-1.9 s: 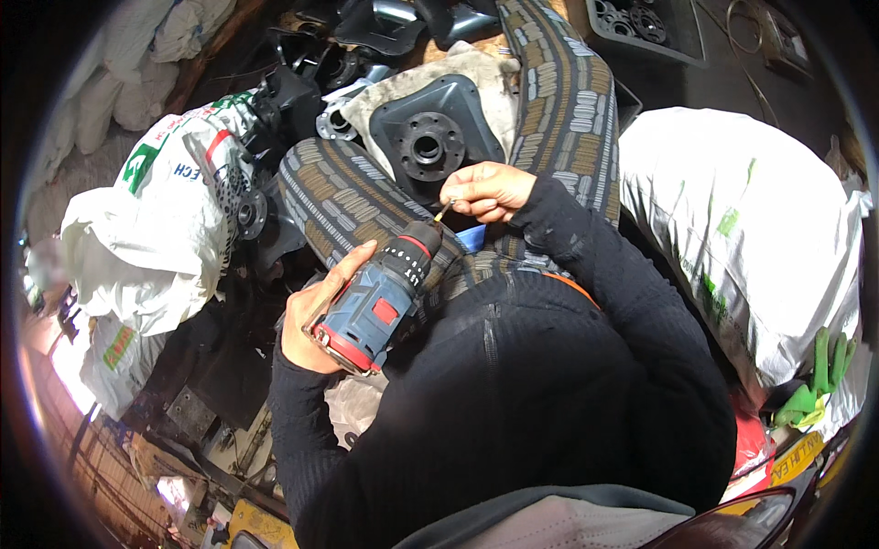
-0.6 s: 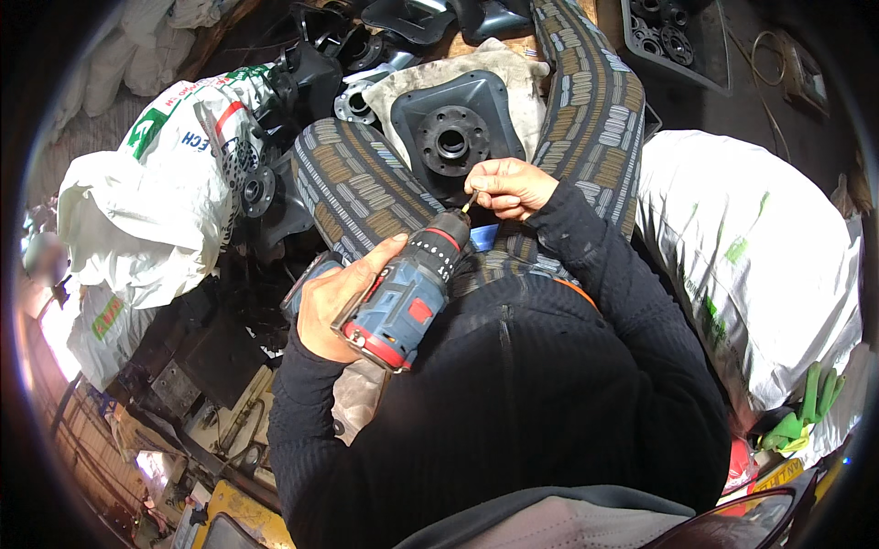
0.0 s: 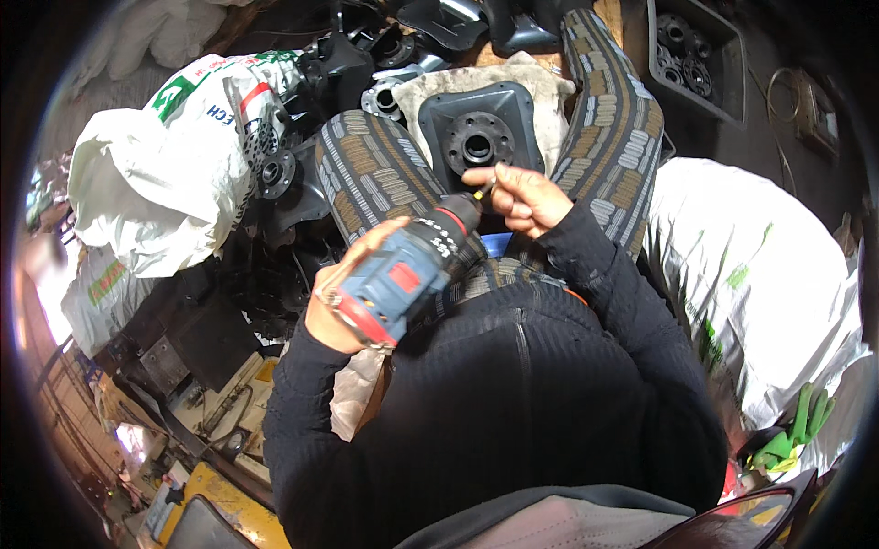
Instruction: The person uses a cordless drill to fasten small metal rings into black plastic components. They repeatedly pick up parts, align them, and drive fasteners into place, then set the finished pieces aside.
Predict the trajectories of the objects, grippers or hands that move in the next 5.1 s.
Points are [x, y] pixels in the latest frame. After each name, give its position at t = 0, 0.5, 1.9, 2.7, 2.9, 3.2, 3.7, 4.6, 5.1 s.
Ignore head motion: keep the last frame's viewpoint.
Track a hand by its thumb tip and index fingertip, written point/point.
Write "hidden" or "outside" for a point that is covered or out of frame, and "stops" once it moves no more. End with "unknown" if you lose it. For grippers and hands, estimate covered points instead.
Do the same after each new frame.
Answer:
blue and red cordless drill: [404, 273] [379, 227] [377, 157] [389, 166] [381, 158] [410, 263] [410, 259] [372, 242] [398, 213]
silver screw: [488, 187] [450, 160] hidden hidden hidden hidden hidden hidden hidden
silver screw: hidden hidden hidden hidden hidden hidden [502, 206] [468, 171] [468, 162]
left hand: [411, 286]/[407, 228] [380, 256]/[386, 211] [379, 191]/[389, 153] [381, 203]/[393, 160] [388, 196]/[394, 161] [420, 280]/[434, 236] [412, 283]/[425, 245] [380, 257]/[390, 230] [390, 251]/[402, 197]
right hand: [501, 168]/[474, 180] [489, 140]/[499, 151] [488, 157]/[501, 169] [489, 158]/[514, 174] [497, 149]/[508, 160] [539, 171]/[500, 171] [519, 183]/[484, 189] [530, 172]/[511, 171] [501, 151]/[497, 157]

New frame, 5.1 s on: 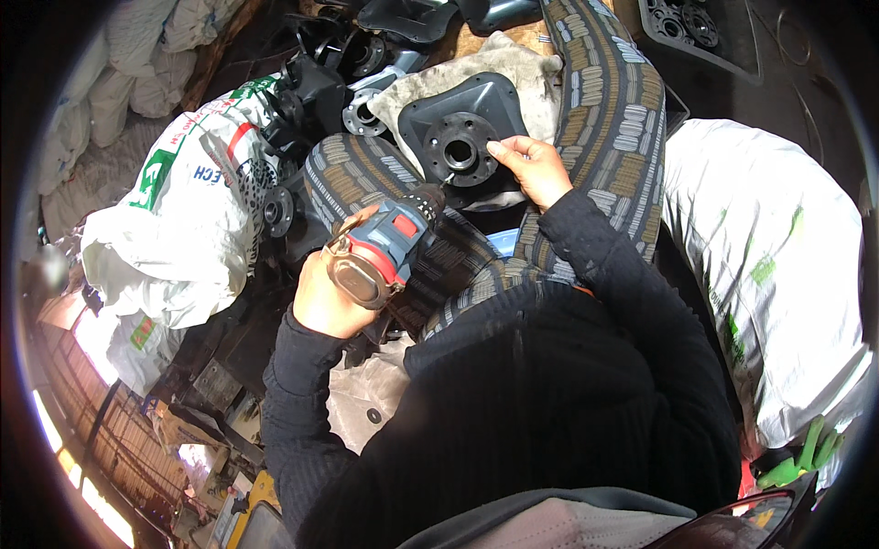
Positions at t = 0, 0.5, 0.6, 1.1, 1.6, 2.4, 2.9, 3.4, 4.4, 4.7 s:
blue and red cordless drill: [386, 247] [387, 221] [388, 221] [401, 221] [397, 229] [397, 235] [382, 246] [359, 254] [408, 190] [425, 183]
black plastic horn with fitted ring: [461, 139] [462, 139] [461, 138] [462, 139] [459, 140] [466, 139] [456, 138] [460, 139] [457, 123] [461, 116]
silver screw: [449, 178] hidden hidden hidden hidden hidden [440, 178] [431, 178] hidden hidden
left hand: [386, 284]/[387, 231] [378, 262]/[379, 208] [377, 262]/[377, 213] [380, 259]/[383, 200] [392, 263]/[388, 205] [392, 268]/[383, 206] [387, 280]/[382, 231] [372, 285]/[370, 236] [403, 235]/[397, 176] [414, 218]/[423, 164]
right hand: [491, 147]/[490, 152] [491, 144]/[490, 152] [492, 143]/[491, 153] [499, 142]/[500, 155] [487, 123]/[493, 131] [484, 106]/[478, 117] [481, 109]/[497, 131] [492, 112]/[505, 138] [480, 117]/[475, 120] [476, 119]/[471, 123]

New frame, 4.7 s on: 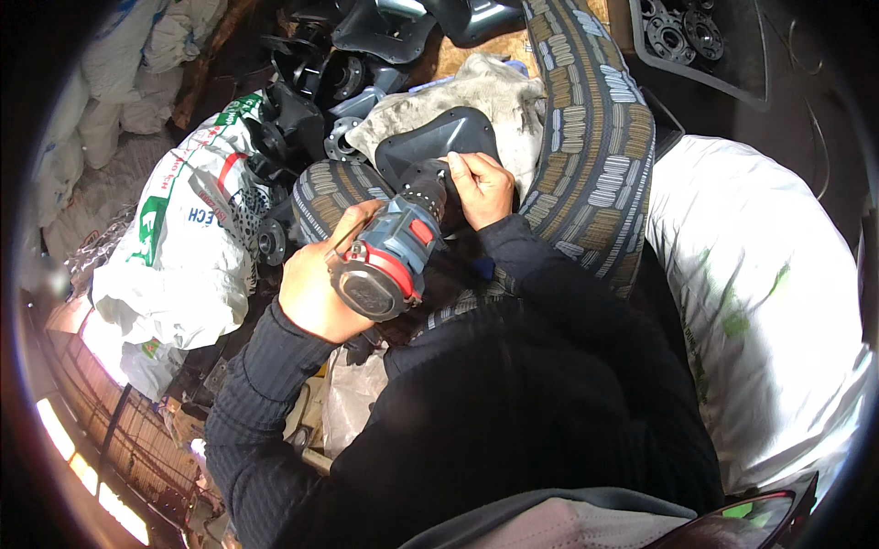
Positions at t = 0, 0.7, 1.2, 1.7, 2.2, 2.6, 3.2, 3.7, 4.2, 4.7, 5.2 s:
blue and red cordless drill: [394, 250] [361, 256] [392, 323] [374, 341] [359, 326] [355, 316] [343, 323] [363, 330] [366, 331] [369, 296] [393, 296]
black plastic horn with fitted ring: [435, 158] [436, 167] stops
handful of silver screws: hidden hidden [500, 248] [481, 259] [484, 244] [485, 233] [497, 247] [499, 257] [496, 263] hidden hidden
silver screw: hidden hidden hidden hidden [446, 239] [450, 238] [446, 247] [460, 245] [469, 260] [449, 224] hidden
left hand: [386, 283]/[391, 232] [372, 284]/[372, 249] [402, 343]/[404, 321] [394, 357]/[392, 337] [375, 329]/[377, 317] [372, 326]/[375, 304] [367, 337]/[366, 319] [378, 344]/[382, 331] [380, 352]/[382, 327] [389, 316]/[390, 299] [407, 318]/[408, 282]
right hand: [452, 159]/[448, 160] [475, 147]/[467, 140] [500, 207]/[449, 203] [474, 229]/[433, 220] [462, 230]/[448, 217] [466, 232]/[443, 214] [481, 223]/[453, 221] [477, 234]/[453, 223] [473, 242]/[448, 233] [483, 180]/[473, 183] [465, 182]/[465, 191]

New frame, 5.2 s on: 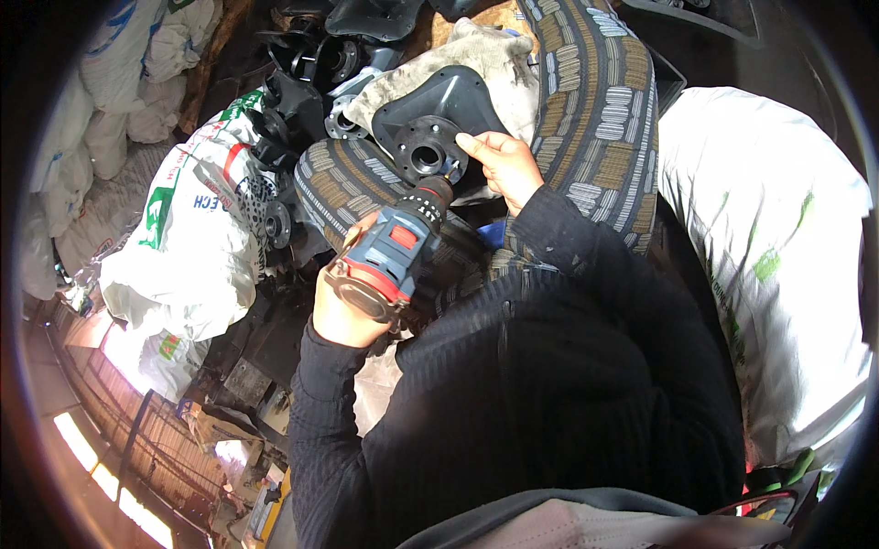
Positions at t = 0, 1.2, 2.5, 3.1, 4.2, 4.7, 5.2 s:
blue and red cordless drill: [390, 255] [444, 258] [367, 311] [351, 276] [392, 268] [427, 298] [407, 299]
black plastic horn with fitted ring: [435, 133] [432, 138] [436, 140] [436, 140] [432, 137] [407, 41] outside
silver screw: hidden hidden [463, 213] [413, 192] hidden hidden hidden
left hand: [407, 279]/[405, 238] [457, 313]/[415, 238] [388, 329]/[384, 312] [372, 294]/[363, 272] [394, 276]/[393, 241] [421, 333]/[405, 276] [396, 77]/[403, 64]
right hand: [463, 140]/[465, 150] [501, 157]/[468, 143] [474, 199]/[461, 199] [498, 113]/[486, 121] [452, 147]/[479, 163] [515, 1]/[494, 13] outside

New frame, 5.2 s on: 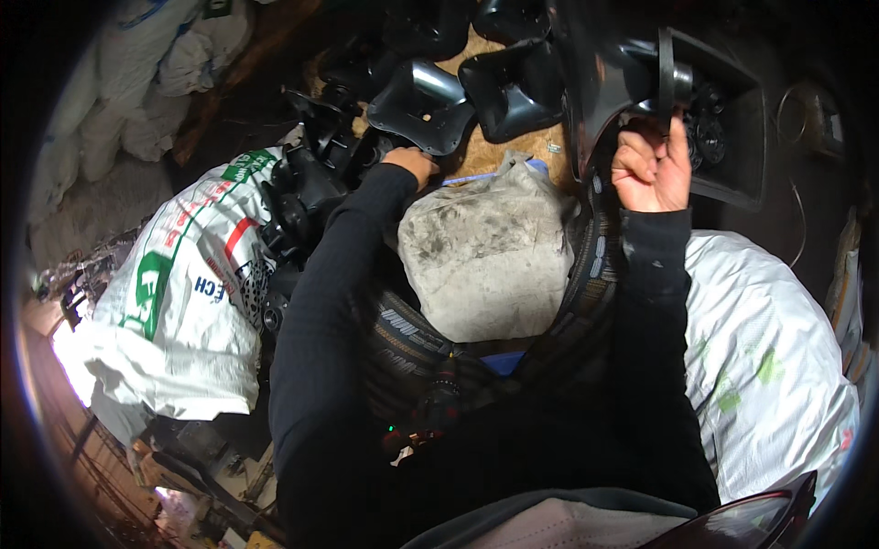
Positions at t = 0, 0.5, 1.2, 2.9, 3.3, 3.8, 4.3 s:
black plastic horn with fitted ring: [618, 75] [666, 76] [680, 78] [446, 110] [474, 137] stops
black plastic horn: hidden hidden hidden hidden [184, 272] [201, 237] [276, 322]
black plastic horn with fitted ring: [378, 148] [318, 109] [325, 122] hidden hidden hidden hidden
left hand: [425, 181]/[434, 168] [375, 122]/[376, 107] [363, 227]/[371, 207] [475, 410]/[487, 387] [179, 301]/[170, 294] [212, 231]/[206, 228] [265, 406]/[249, 401]
right hand: [677, 120]/[668, 133] [702, 125]/[694, 142] [710, 132]/[708, 157] [509, 91]/[515, 99] [478, 319]/[471, 322] [508, 311]/[492, 298] [614, 310]/[597, 282]

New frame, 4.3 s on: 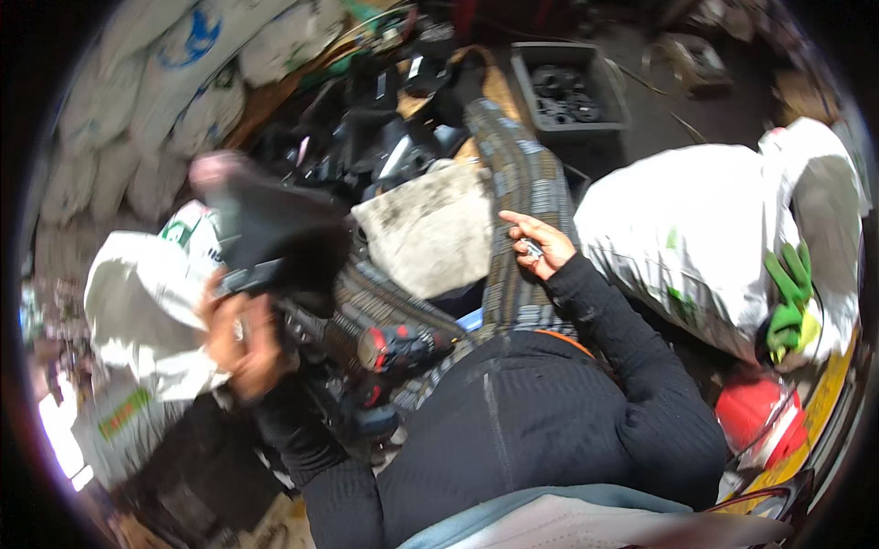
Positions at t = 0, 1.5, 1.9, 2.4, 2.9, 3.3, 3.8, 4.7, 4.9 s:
blue and red cordless drill: [398, 350] [414, 351] [419, 357] [376, 366] [382, 344] [399, 350] [346, 307] [363, 311] [375, 314]
black plastic horn: [272, 233] [411, 224] stops
dark ring with holes: hidden [435, 203] [418, 226] [407, 227] stops
handful of silver screws: [530, 248] hidden hidden [458, 208] [461, 270] [460, 276] [463, 250] hidden hidden
silver screw: hidden hidden hidden hidden [437, 264] [437, 269] [425, 224] [443, 232] [431, 248]
left hand: [251, 294]/[239, 288] [413, 368]/[390, 326] [417, 373]/[391, 330] [397, 373]/[379, 336] [394, 356]/[384, 316] [400, 359]/[382, 311] [364, 317]/[359, 295] [376, 328]/[375, 295] [384, 329]/[385, 292]
right hand: [524, 219]/[506, 211] [458, 188]/[462, 198] [424, 206]/[443, 219] [438, 192]/[429, 194] [448, 245]/[430, 247] [438, 253]/[423, 258] [449, 227]/[438, 233] [444, 222]/[438, 228] [442, 233]/[431, 243]

